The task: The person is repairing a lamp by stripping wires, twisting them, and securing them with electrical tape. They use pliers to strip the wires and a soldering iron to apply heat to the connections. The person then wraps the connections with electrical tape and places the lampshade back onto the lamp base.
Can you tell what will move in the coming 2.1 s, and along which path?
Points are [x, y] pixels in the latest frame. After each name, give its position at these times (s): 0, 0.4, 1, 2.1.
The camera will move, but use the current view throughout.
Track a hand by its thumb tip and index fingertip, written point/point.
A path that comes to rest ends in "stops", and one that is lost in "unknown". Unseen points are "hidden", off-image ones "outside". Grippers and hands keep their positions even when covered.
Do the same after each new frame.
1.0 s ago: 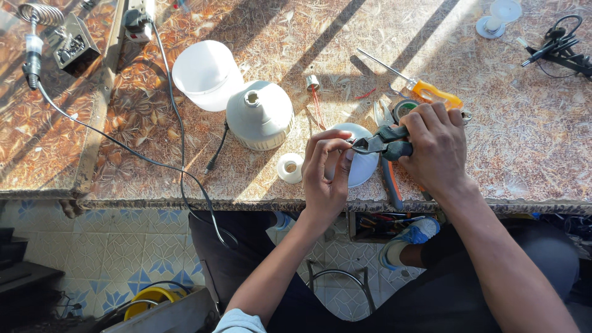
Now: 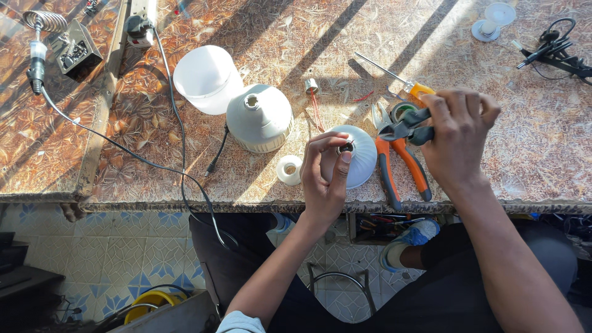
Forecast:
dark green wire cutters: [410, 129] [498, 82] [500, 90] [485, 87]
small metal bulb cap with red wires: [312, 88] [312, 88] [312, 88] [192, 156]
left hand: [346, 153]/[342, 143] [327, 165]/[325, 153] [306, 128]/[330, 114] [162, 110]/[165, 103]
right hand: [431, 114]/[422, 98] [471, 86]/[521, 79] [481, 106]/[521, 86] [481, 92]/[508, 74]

